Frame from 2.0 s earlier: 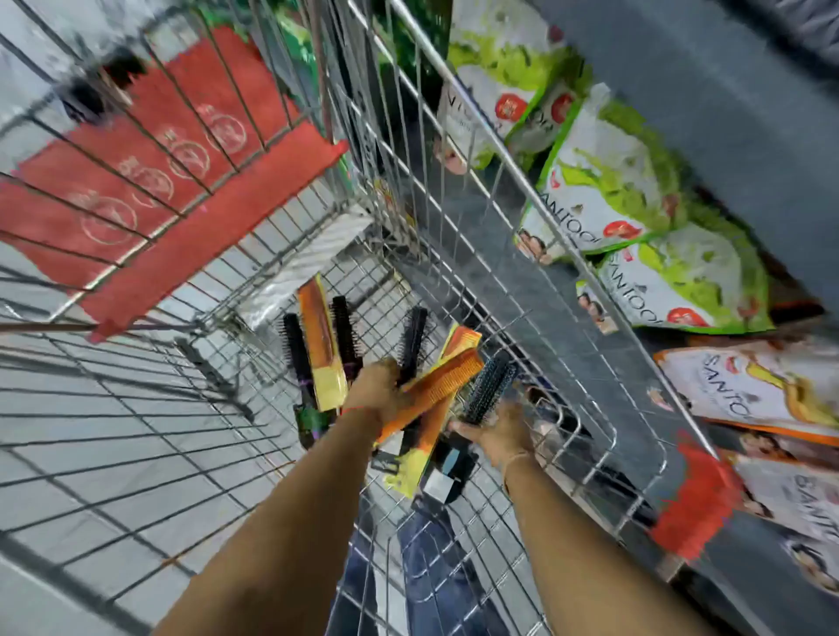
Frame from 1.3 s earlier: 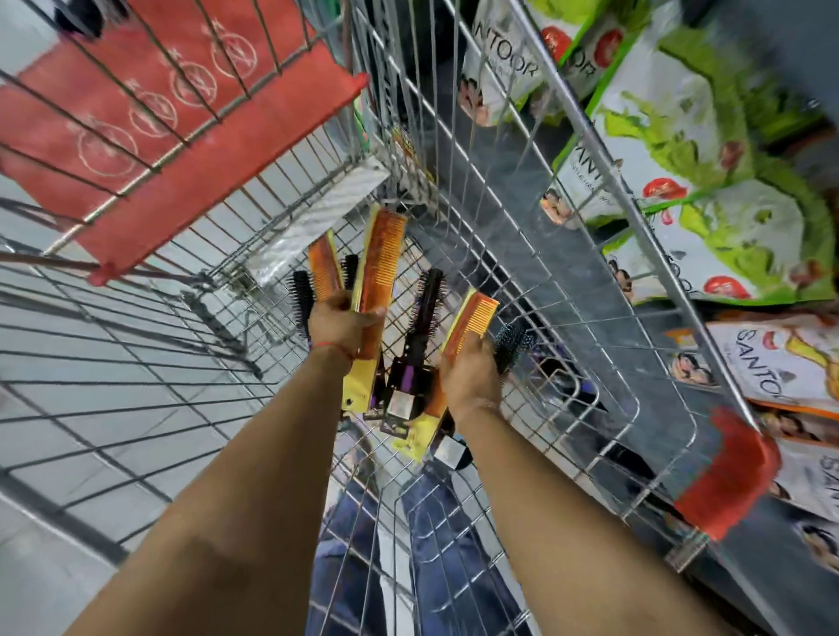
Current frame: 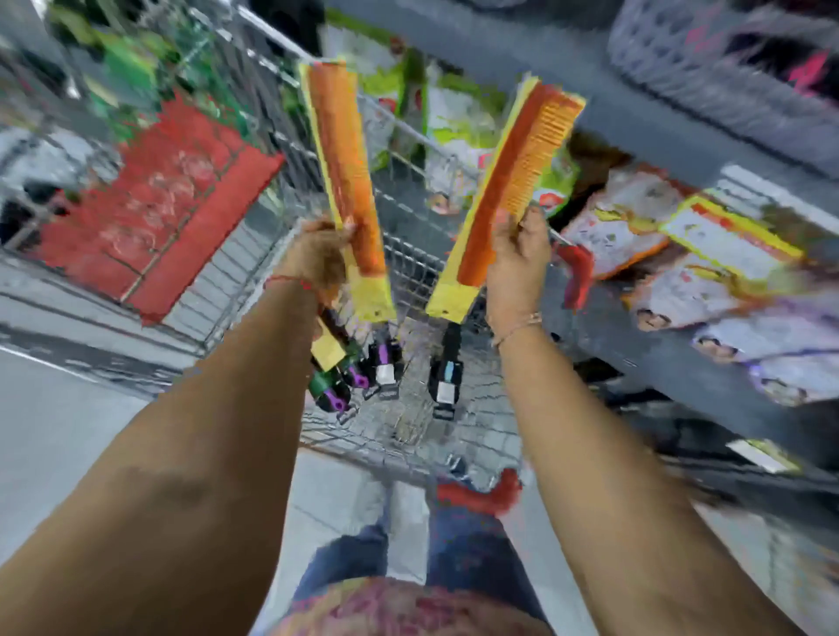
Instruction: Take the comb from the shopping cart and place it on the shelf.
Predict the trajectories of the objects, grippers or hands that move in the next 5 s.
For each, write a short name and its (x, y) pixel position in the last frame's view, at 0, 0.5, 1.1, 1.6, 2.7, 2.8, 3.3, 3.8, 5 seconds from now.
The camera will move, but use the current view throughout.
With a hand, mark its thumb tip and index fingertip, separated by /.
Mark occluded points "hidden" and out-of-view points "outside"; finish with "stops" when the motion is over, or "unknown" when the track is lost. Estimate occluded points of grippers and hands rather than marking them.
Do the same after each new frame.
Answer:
orange comb in yellow sleeve: (500, 257) outside outside outside stops
orange comb in yellow sleeve: (507, 197) outside outside outside hidden hidden hidden hidden hidden
orange comb in yellow sleeve: (325, 341) (325, 341) (325, 341) (325, 341) (325, 341) (325, 341) (302, 316) (310, 328) (430, 107)
orange comb in yellow sleeve: (276, 271) (276, 271) (276, 271) (276, 271) (276, 271) (276, 271) (254, 277) (369, 294) (530, 145)
right hand: (499, 214)/(489, 221) outside outside outside (345, 262)/(350, 252) (329, 260)/(324, 245) (288, 243)/(296, 248) (374, 300)/(377, 302) (500, 227)/(505, 218)

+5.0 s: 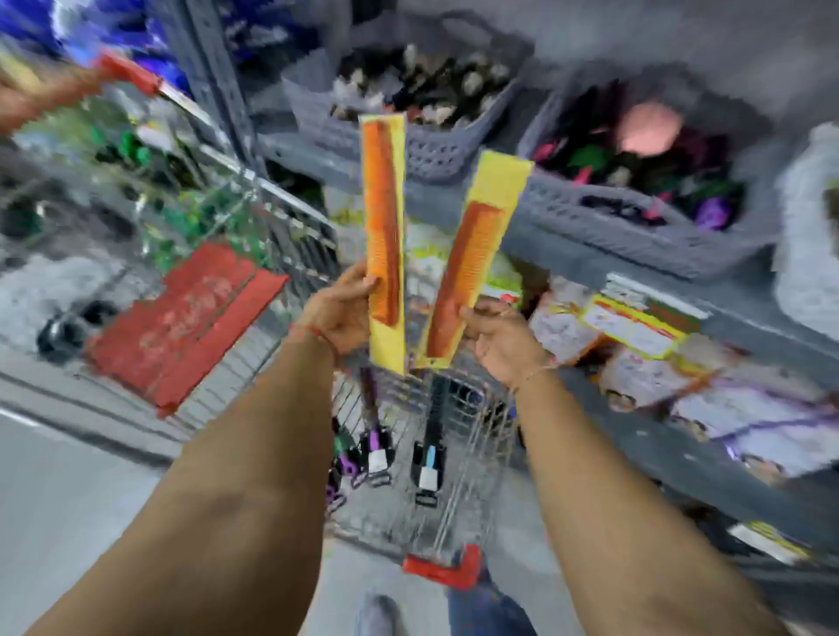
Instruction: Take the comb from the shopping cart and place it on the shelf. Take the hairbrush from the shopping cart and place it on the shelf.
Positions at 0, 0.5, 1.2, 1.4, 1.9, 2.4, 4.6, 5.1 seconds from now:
orange comb in yellow sleeve: (384, 241) outside outside outside stops
orange comb in yellow sleeve: (469, 260) outside outside outside stops
round hairbrush with purple handle: (345, 452) (345, 452) (345, 452) (345, 452) (345, 452) (337, 439) outside (598, 144)
round hairbrush with purple handle: (374, 430) (374, 430) (374, 430) (374, 430) (374, 430) (374, 430) (800, 1) (702, 185)
left hand: (380, 286)/(385, 270) outside outside outside (316, 228)/(318, 249) (328, 392)/(331, 404) outside/(599, 13) (601, 137)/(555, 146)
right hand: (456, 319)/(457, 312) outside outside outside (418, 239)/(424, 261) (367, 364)/(389, 359) (820, 49)/(795, 38) (759, 185)/(745, 189)

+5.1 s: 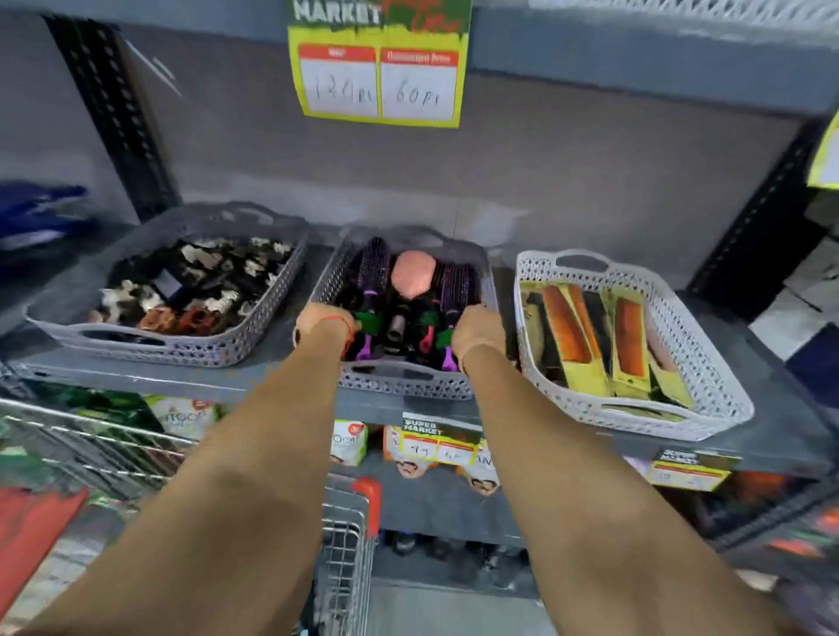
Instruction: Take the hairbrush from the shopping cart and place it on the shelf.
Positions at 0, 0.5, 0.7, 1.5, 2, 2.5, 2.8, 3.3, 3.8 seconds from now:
round hairbrush with purple handle: outside outside outside outside outside (179, 601) (173, 467) (332, 269) (393, 310)
round hairbrush with blue handle: (300, 631) (300, 631) (300, 631) (300, 631) (229, 590) (212, 569) (205, 472) (427, 281) (431, 311)
left hand: (357, 308)/(329, 315) (87, 267)/(156, 304) (30, 477)/(79, 495) outside outside outside/(187, 618) (173, 542)/(178, 526) (307, 275)/(304, 277) (385, 322)/(356, 322)
right hand: (469, 324)/(467, 323) (174, 275)/(186, 317) (136, 434)/(153, 458) (239, 601)/(226, 565) (239, 623)/(250, 592) (237, 618)/(243, 592) (220, 540)/(229, 519) (430, 301)/(433, 299) (439, 328)/(449, 335)

